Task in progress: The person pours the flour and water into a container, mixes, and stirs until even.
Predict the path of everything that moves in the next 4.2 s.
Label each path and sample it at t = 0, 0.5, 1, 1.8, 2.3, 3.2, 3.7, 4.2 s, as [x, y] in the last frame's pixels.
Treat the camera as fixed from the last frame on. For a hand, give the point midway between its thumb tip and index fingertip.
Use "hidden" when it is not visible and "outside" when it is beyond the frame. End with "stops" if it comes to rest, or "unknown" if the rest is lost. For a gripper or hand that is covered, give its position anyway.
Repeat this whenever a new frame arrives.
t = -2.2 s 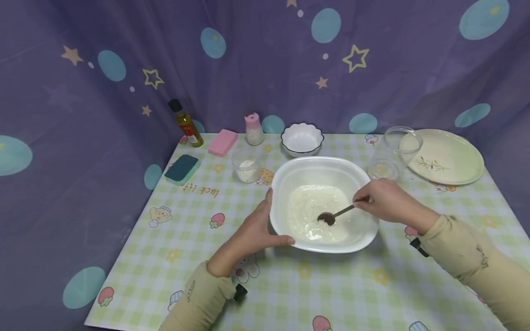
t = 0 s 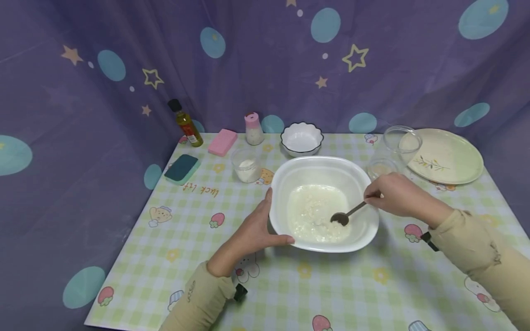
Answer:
brown wooden spoon: [354, 211] [328, 220] [320, 203] [351, 194] [346, 215] [319, 200] [343, 196] [346, 215]
right hand: [359, 203] [336, 212] [329, 200] [359, 194] [354, 208] [328, 200] [349, 196] [354, 212]

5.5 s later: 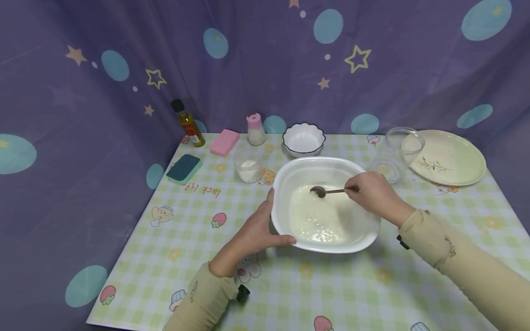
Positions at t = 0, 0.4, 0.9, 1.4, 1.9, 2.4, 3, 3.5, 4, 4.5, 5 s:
brown wooden spoon: [333, 191] [351, 188] [360, 199] [343, 218] [319, 212] [326, 192] [343, 201] [330, 210] [324, 200] [339, 190] [355, 200]
right hand: [340, 191] [355, 186] [368, 198] [350, 213] [327, 208] [333, 191] [351, 200] [340, 207] [333, 197] [347, 190] [365, 198]

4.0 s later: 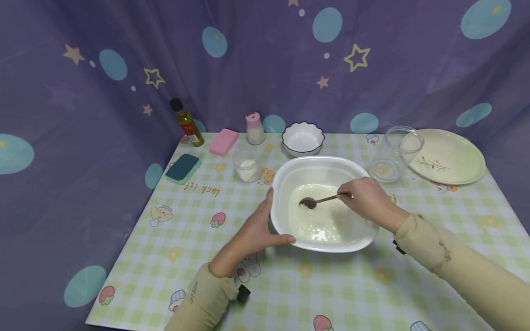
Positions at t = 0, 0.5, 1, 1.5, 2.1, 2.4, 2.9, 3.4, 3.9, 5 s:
brown wooden spoon: [323, 200] [339, 189] [354, 199] [349, 219] [318, 222] [313, 211] [325, 188] [346, 190] [349, 214] [324, 193]
right hand: [332, 196] [346, 189] [364, 198] [358, 214] [328, 216] [322, 209] [332, 189] [352, 190] [356, 209] [333, 193]

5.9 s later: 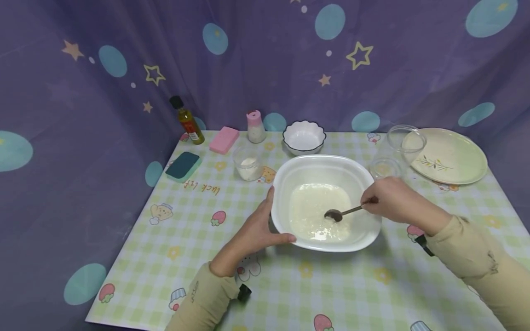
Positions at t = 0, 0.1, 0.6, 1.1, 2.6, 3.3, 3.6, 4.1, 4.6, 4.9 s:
brown wooden spoon: [348, 211] [345, 215] [324, 223] [318, 201] [352, 222] [321, 218] [315, 207] [327, 202] [332, 218] [321, 226]
right hand: [358, 209] [355, 212] [333, 218] [327, 200] [360, 216] [331, 214] [326, 207] [338, 204] [343, 218] [333, 224]

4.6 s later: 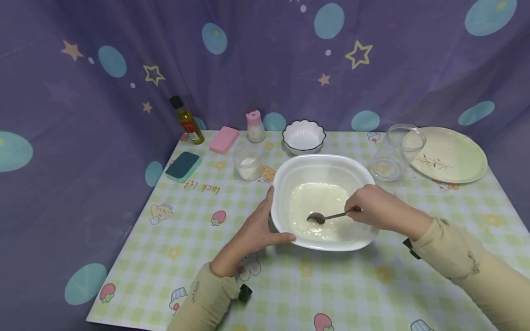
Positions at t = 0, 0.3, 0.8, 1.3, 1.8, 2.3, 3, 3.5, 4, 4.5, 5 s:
brown wooden spoon: [331, 217] [320, 225] [314, 207] [327, 189] [350, 193] [351, 216] [321, 214] [317, 198] [336, 189] [355, 195] [354, 217]
right hand: [343, 217] [333, 224] [325, 207] [335, 192] [358, 193] [359, 212] [330, 213] [327, 197] [343, 190] [364, 197] [362, 214]

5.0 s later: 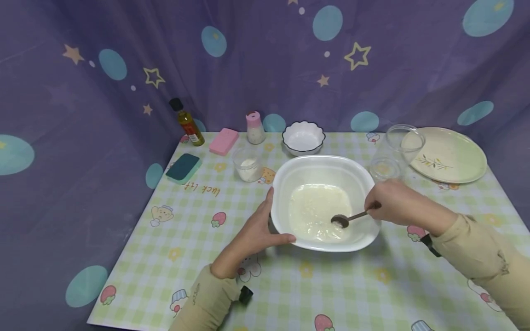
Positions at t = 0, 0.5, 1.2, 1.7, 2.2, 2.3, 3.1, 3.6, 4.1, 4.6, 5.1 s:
brown wooden spoon: [354, 217] [329, 219] [333, 194] [350, 191] [353, 205] [351, 207] [317, 211] [322, 192] [344, 188] [358, 206] [341, 221]
right hand: [362, 215] [341, 216] [341, 194] [356, 190] [360, 201] [358, 204] [327, 208] [329, 192] [351, 189] [367, 204] [351, 216]

